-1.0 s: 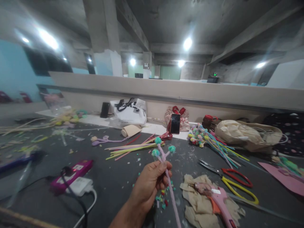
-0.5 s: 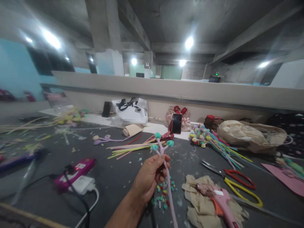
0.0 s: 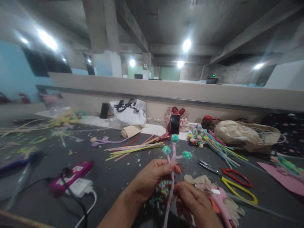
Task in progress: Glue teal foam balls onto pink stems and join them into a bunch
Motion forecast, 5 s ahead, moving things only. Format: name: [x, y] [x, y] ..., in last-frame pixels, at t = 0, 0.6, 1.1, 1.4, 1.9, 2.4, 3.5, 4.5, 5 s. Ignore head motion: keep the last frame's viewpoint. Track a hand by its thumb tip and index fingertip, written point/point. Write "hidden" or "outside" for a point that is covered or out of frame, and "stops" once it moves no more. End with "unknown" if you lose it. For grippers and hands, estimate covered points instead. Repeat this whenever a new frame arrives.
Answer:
pink branched stem with three teal foam balls: [172, 168] [175, 175] [164, 166] [166, 172] [178, 190] [177, 192] [175, 191] [178, 194] [176, 198]
left hand: [174, 165]/[179, 174] [177, 174]/[179, 178] [166, 164]/[165, 167] [168, 168]/[168, 175] [181, 186]/[178, 195] [179, 189]/[177, 197] [176, 189]/[174, 189] [174, 191]/[176, 189] [179, 199]/[181, 210]
right hand: [179, 183]/[171, 193] [170, 182]/[172, 200] unknown

